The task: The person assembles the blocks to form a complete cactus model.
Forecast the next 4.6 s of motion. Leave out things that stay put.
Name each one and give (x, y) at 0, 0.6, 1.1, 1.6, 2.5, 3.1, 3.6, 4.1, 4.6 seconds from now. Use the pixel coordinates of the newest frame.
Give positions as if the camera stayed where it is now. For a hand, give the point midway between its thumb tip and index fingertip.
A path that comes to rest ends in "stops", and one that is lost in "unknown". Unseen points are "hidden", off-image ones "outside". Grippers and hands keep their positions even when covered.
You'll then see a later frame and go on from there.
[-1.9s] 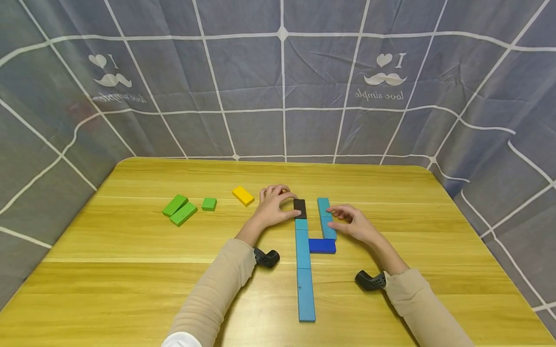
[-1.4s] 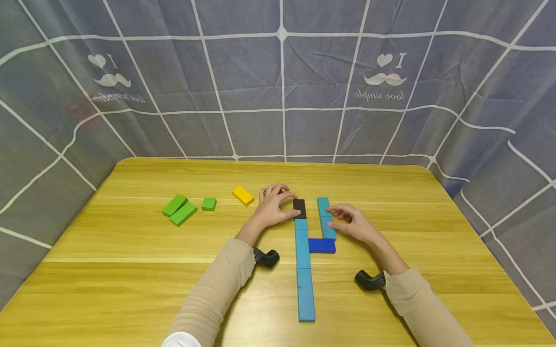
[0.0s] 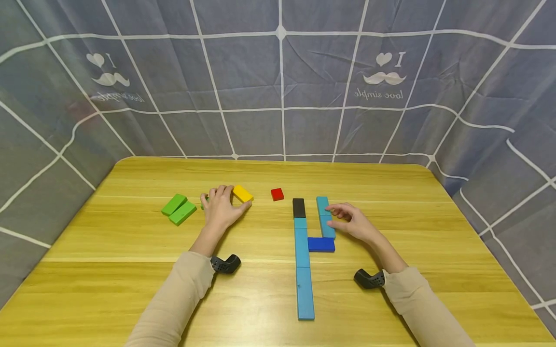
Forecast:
yellow rectangular block: (242, 194) (252, 187) (277, 180) (290, 182) (294, 185) (299, 189) stops
left hand: (239, 195) (248, 188) (274, 180) (288, 182) (289, 180) (293, 186) (293, 187) (287, 182) (273, 194)

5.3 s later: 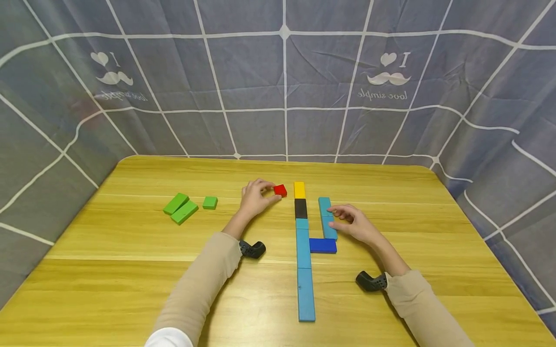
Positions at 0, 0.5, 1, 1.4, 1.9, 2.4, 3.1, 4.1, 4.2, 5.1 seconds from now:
small red square block: (280, 190) (286, 179) (289, 177) (290, 178) (295, 178) stops
left hand: (276, 191) (281, 180) (286, 178) (286, 179) (295, 180) (298, 181) (289, 176) (202, 190) (191, 192) (167, 201)

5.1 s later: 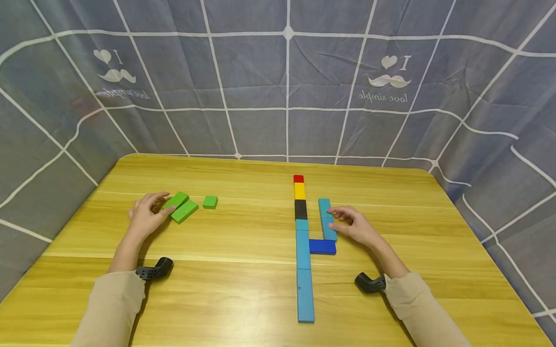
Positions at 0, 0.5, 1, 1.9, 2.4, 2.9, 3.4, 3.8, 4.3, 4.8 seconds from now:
green rectangular block: (175, 201) (173, 198) (173, 198) (223, 194) (269, 213) (279, 218) stops
left hand: (167, 199) (164, 201) (165, 203) (216, 197) (262, 214) (273, 218) (277, 218) (278, 219) (269, 207) (210, 197)

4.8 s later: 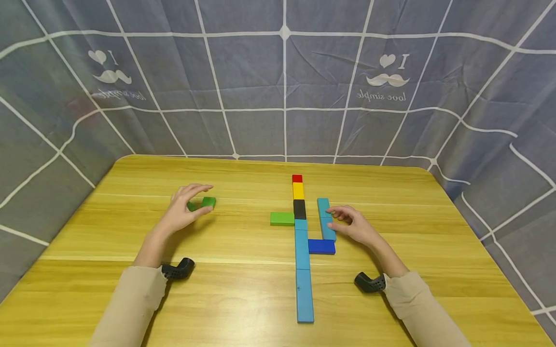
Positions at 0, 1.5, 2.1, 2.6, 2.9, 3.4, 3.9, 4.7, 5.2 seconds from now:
green rectangular block: (190, 206) (186, 212) (193, 198) (237, 191) (257, 194) (270, 198) stops
left hand: (208, 198) (180, 212) (189, 199) (234, 193) (253, 197) (266, 199) stops

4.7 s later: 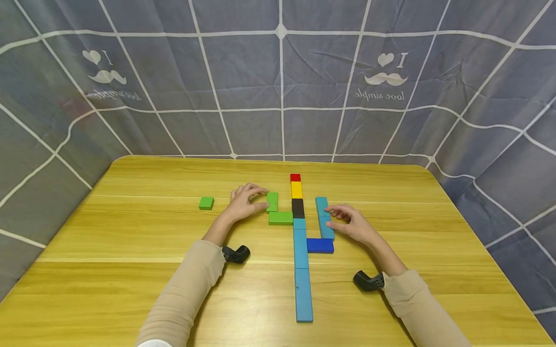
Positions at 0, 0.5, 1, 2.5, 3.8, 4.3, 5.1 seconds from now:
small green square block: (206, 203) (206, 203) (206, 203) (213, 190) (267, 182) (269, 183) (271, 185)
left hand: (265, 198) (265, 198) (243, 193) (208, 191) (263, 181) stops

